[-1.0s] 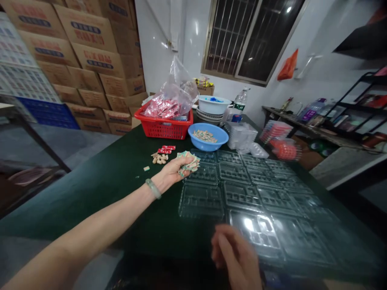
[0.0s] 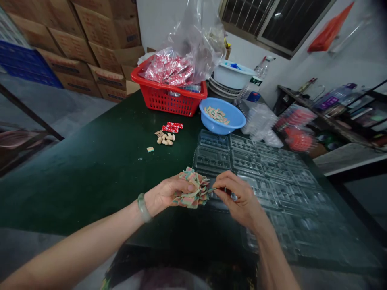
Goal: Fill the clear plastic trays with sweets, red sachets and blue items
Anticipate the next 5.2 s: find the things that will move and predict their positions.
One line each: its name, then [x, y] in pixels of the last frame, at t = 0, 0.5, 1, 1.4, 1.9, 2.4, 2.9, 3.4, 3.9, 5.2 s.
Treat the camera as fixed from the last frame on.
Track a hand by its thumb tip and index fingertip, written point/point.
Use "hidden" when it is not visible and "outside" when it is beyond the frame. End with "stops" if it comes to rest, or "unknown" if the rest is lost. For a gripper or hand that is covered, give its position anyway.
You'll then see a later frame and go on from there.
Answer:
handful of wrapped sweets: [192, 188] [192, 194] [189, 180] [188, 179] [189, 179] [189, 182] [189, 183] [190, 184] [193, 183] hidden
small green and pink wrapped sweet: [211, 190] [207, 185] [236, 183] [230, 184] [226, 180] hidden hidden hidden [227, 181] [227, 181]
small green and pink wrapped sweet: hidden hidden hidden hidden hidden hidden hidden [199, 182] [236, 176] [230, 183]
left hand: [196, 189]/[204, 181] [198, 194]/[204, 191] [191, 179]/[200, 172] [193, 178]/[199, 171] [196, 178]/[199, 174] [198, 180]/[196, 180] [200, 189]/[197, 185] [201, 190]/[196, 187] [202, 187]/[199, 185] unknown
right hand: [219, 190]/[213, 192] [211, 189]/[209, 190] [239, 181]/[239, 178] [232, 183]/[225, 180] [227, 181]/[222, 176] [211, 183]/[208, 184] [203, 182]/[200, 180] [202, 185]/[203, 187] [239, 177]/[241, 175] [231, 180]/[234, 184]

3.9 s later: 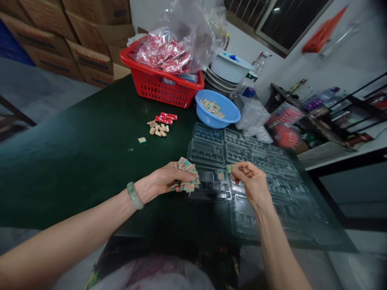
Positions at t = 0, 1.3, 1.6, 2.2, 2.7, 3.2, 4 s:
small green and pink wrapped sweet: [230, 169] [223, 176] [222, 176] [187, 171] [203, 161] [196, 174] [219, 149]
right hand: [233, 170]/[235, 168] [225, 173]/[226, 177] [226, 175]/[223, 176] [192, 174]/[189, 174] [206, 163]/[205, 163] [198, 178]/[198, 174] [219, 148]/[218, 148]

